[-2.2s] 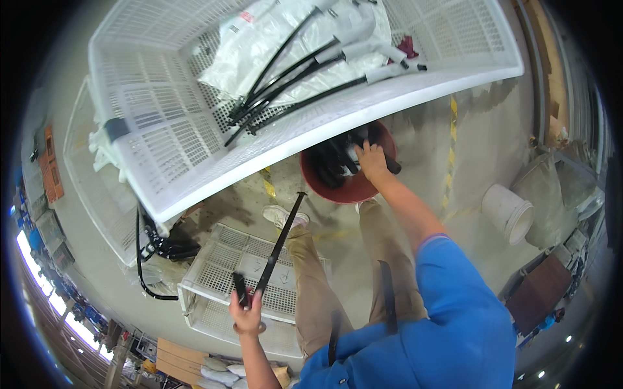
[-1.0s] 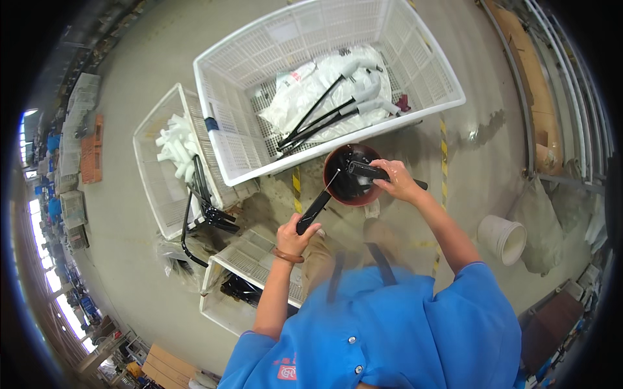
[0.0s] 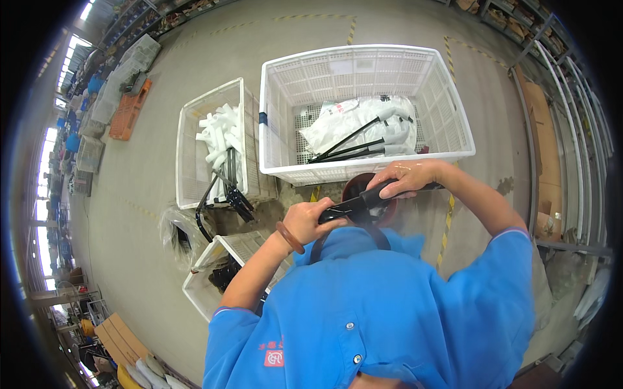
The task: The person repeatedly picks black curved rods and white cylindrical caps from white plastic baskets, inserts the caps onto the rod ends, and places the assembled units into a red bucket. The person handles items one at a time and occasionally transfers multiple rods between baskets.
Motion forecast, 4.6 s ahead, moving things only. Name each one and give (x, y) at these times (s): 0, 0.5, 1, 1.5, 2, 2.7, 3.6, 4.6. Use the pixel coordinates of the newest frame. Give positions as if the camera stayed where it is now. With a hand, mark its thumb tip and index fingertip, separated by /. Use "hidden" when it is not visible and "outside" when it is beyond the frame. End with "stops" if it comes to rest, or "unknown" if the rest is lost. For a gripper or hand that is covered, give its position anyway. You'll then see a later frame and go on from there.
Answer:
black curved metal rod: (338, 211) (317, 203) (325, 176) (311, 210) (318, 256) (244, 252) (227, 275) (245, 261)
black foam grip sleeve: (394, 191) (360, 193) (387, 132) (324, 137) (290, 207) (197, 218) (210, 247) (203, 221)
white foam sleeve: hidden hidden hidden hidden hidden hidden (241, 154) (194, 191)
left hand: (340, 220)/(329, 206) (312, 220)/(306, 189) (324, 241)/(326, 233) (313, 239)/(315, 235) (291, 261)/(289, 261) (215, 244)/(217, 251) (222, 255)/(222, 258) (215, 254)/(218, 262)
right hand: (381, 196)/(369, 191) (356, 207)/(350, 186) (375, 146)/(375, 128) (309, 179)/(301, 175) (295, 218)/(294, 209) (192, 214)/(185, 210) (250, 165)/(247, 168) (195, 208)/(193, 199)

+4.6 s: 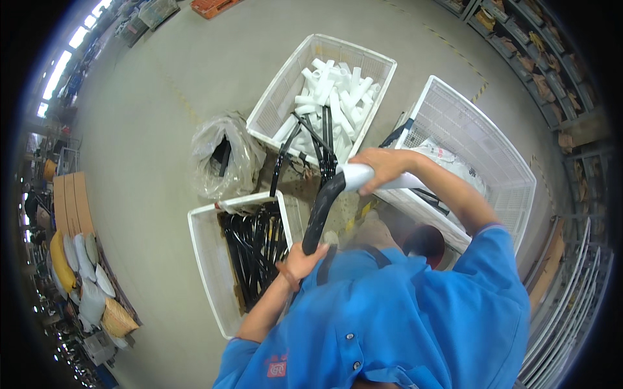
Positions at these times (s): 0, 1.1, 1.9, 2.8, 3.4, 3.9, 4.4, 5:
black curved metal rod: (310, 245) (354, 266) (493, 189) (454, 206) stops
black foam grip sleeve: (327, 195) hidden (524, 213) hidden hidden hidden hidden hidden
white foam sleeve: (380, 177) (375, 186) (532, 242) hidden hidden (453, 225) stops
black curved metal rod: (315, 137) (315, 137) (315, 137) (319, 146) (455, 192) (379, 239) (352, 256) (373, 257)
left hand: (324, 243)/(318, 251) (387, 259)/(377, 253) (366, 173)/(363, 170) (321, 304)/(319, 304) (380, 222)/(380, 189) (392, 244)/(392, 236) (370, 242)/(363, 239) (393, 253)/(389, 250)
right hand: (359, 192)/(350, 171) (396, 194)/(392, 191) (531, 220)/(530, 213) (328, 163)/(334, 160) (481, 228)/(487, 208) (429, 261)/(435, 248) (405, 246)/(407, 245) (431, 252)/(434, 250)

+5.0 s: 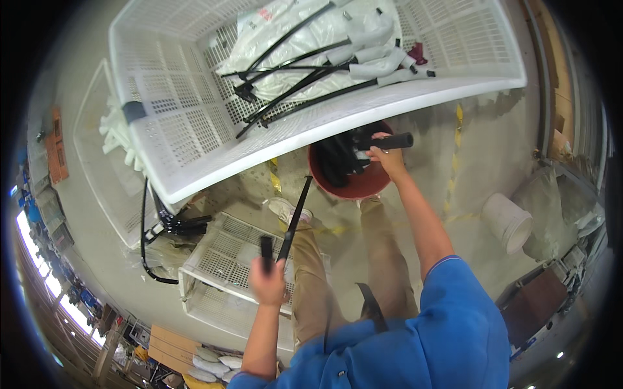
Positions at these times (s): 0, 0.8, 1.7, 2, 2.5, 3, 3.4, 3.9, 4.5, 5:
black curved metal rod: (284, 251) (328, 335) (275, 336) (291, 323) (279, 274) outside outside outside outside outside
black foam grip sleeve: (387, 143) (508, 224) (400, 267) (439, 279) (338, 202) outside hidden outside outside (165, 371)
left hand: (277, 260)/(269, 260) (345, 358)/(313, 345) (303, 358)/(271, 345) (308, 333)/(278, 329) (284, 287)/(261, 281) outside/(226, 387) outside outside outside outside/(244, 387)
right hand: (372, 145)/(376, 134) (523, 220)/(509, 203) (409, 266)/(389, 257) (322, 298)/(305, 299) (243, 252)/(260, 270) outside unknown

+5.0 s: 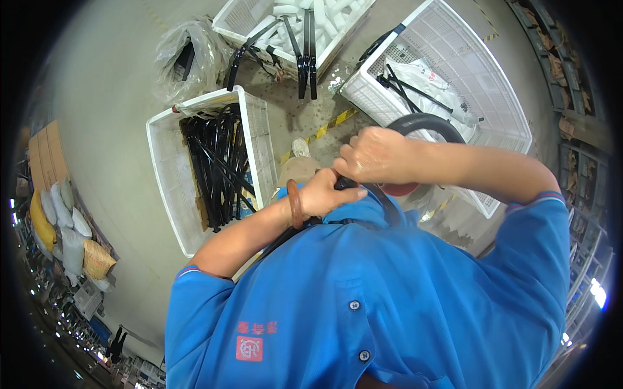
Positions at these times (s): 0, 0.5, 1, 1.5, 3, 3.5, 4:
black curved metal rod: (341, 184) (294, 122) (238, 148) (266, 182) (241, 99) (288, 112) (283, 108)
black foam grip sleeve: (409, 124) (344, 47) (237, 115) (253, 162) (257, 28) (316, 56) (292, 85)
white foam sleeve: hidden hidden (325, 15) (325, 21) (352, 12) (405, 36) (351, 11)
left hand: (363, 195)/(354, 196) (317, 118)/(310, 124) (250, 149)/(251, 158) (277, 177)/(276, 179) (262, 96)/(256, 106) (313, 110)/(297, 122) (317, 113)/(303, 121)
right hand: (364, 171)/(357, 160) (308, 104)/(308, 100) (333, 26)/(329, 23) (327, 35)/(332, 36) (326, 33)/(332, 14) (400, 45)/(380, 19) (378, 28)/outside

